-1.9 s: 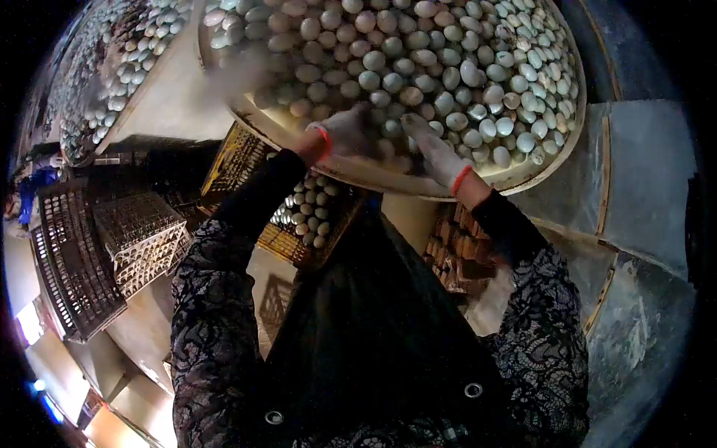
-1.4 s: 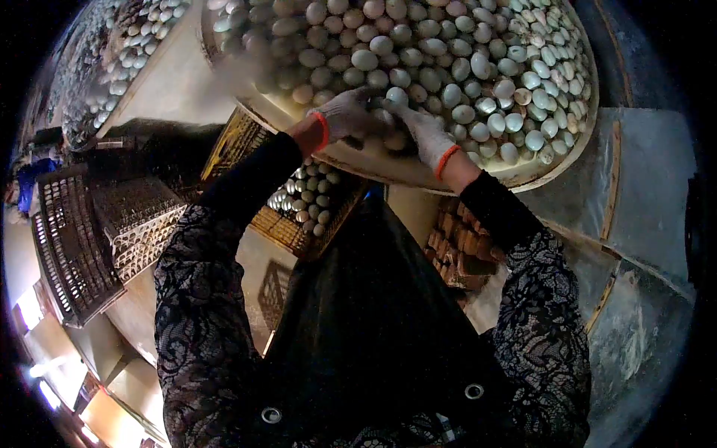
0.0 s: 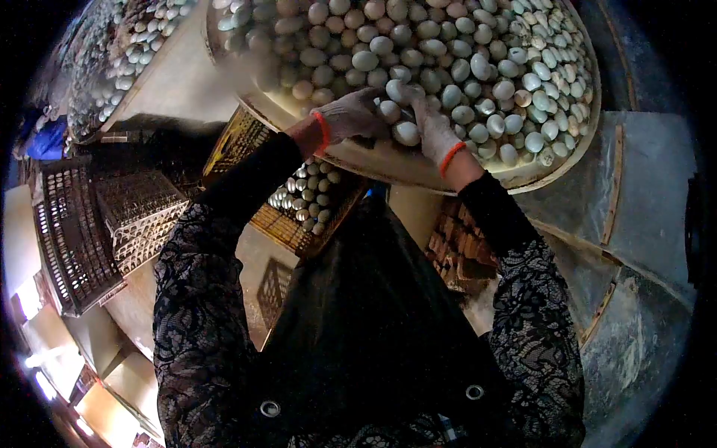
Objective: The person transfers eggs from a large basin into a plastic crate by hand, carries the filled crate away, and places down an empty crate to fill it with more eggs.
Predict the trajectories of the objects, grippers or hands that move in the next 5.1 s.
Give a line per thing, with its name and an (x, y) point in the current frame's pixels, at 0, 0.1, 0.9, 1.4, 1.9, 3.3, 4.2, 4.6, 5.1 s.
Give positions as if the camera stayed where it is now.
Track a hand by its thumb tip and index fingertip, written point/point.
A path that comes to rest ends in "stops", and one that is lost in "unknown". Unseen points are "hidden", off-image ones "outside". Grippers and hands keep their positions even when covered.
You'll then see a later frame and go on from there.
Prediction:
handful of duck eggs: (394, 118) (395, 115) (387, 109) (215, 130) (297, 194) hidden hidden hidden hidden
handful of duck eggs: hidden hidden hidden hidden hidden (382, 132) (384, 117) (373, 100) (232, 184)
left hand: (393, 131)/(393, 98) (397, 119)/(394, 100) (391, 95)/(389, 87) (190, 124)/(206, 92) (284, 188)/(284, 182) (344, 126)/(346, 92) (387, 122)/(390, 96) (377, 109)/(377, 76) (246, 196)/(219, 162)
right hand: (395, 120)/(395, 94) (407, 111)/(408, 91) (403, 73)/(388, 79) (200, 93)/(205, 79) (300, 178)/(297, 175) (436, 153)/(426, 125) (403, 98)/(384, 94) (395, 69)/(380, 71) (245, 192)/(235, 158)

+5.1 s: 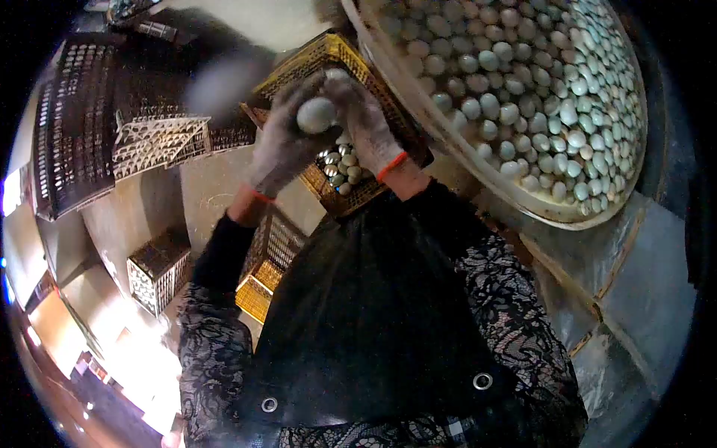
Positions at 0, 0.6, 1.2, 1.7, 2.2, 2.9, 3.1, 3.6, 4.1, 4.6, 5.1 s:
handful of duck eggs: (324, 108) (370, 147) hidden hidden hidden hidden hidden hidden hidden hidden hidden
handful of duck eggs: hidden hidden hidden (482, 109) (485, 108) (520, 65) (361, 69) (334, 143) hidden hidden hidden
left hand: (339, 127)/(323, 77) (374, 147)/(368, 134) (389, 96)/(394, 73) (467, 121)/(481, 83) (485, 114)/(486, 84) (527, 79)/(524, 33) (363, 101)/(344, 48) (338, 143)/(326, 135) (341, 130)/(333, 113) (452, 117)/(470, 92) (493, 148)/(492, 94)
right hand: (321, 123)/(327, 82) (377, 132)/(381, 129) (456, 164)/(450, 149) (500, 124)/(499, 98) (504, 106)/(502, 92) (535, 62)/(528, 46) (367, 74)/(371, 55) (332, 142)/(337, 138) (349, 147)/(350, 144) (514, 158)/(515, 137) (485, 122)/(490, 106)

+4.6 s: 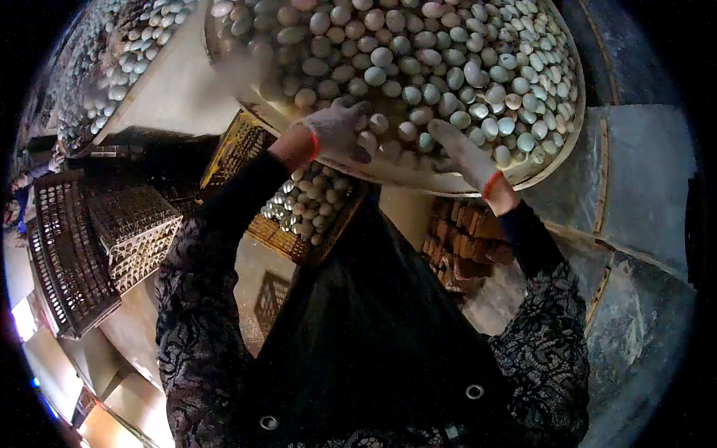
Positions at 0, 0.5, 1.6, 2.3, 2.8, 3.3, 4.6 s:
handful of duck eggs: (392, 138) (397, 129) (401, 120) (406, 124) (231, 174) (263, 163) hidden
left hand: (358, 144)/(366, 112) (405, 154)/(389, 102) (406, 108)/(398, 89) (413, 102)/(401, 79) (217, 176)/(206, 143) (259, 163)/(257, 152) (328, 102)/(332, 76)
right hand: (433, 151)/(426, 131) (401, 128)/(398, 111) (413, 106)/(396, 106) (425, 102)/(406, 100) (234, 163)/(228, 150) (260, 150)/(260, 150) (406, 130)/(390, 104)

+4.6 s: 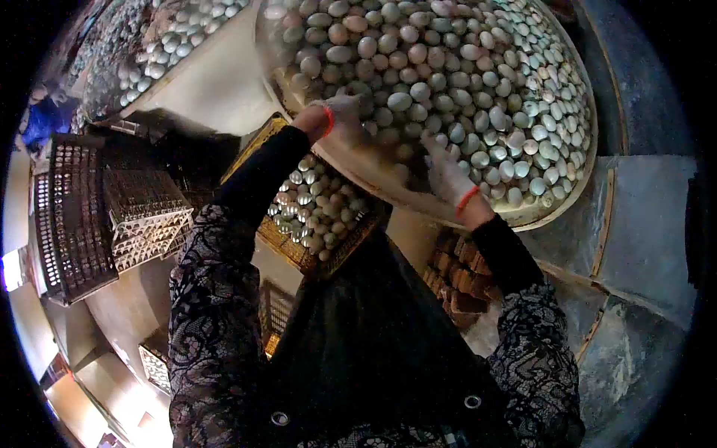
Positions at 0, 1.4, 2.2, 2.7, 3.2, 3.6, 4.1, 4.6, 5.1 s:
handful of duck eggs: (392, 137) (386, 128) (394, 117) (250, 158) (269, 184) (269, 183) hidden hidden hidden
left hand: (362, 124)/(369, 100) (389, 124)/(392, 92) (402, 117)/(391, 87) (268, 161)/(238, 129) (268, 186)/(261, 176) (267, 187)/(258, 187) (311, 140)/(305, 119) (382, 147)/(380, 113) (405, 131)/(392, 113)
right hand: (432, 162)/(420, 136) (400, 110)/(386, 113) (401, 122)/(401, 104) (263, 150)/(258, 135) (277, 166)/(270, 163) (261, 174)/(261, 167) (395, 163)/(392, 150) (431, 147)/(427, 126) (415, 125)/(408, 120)

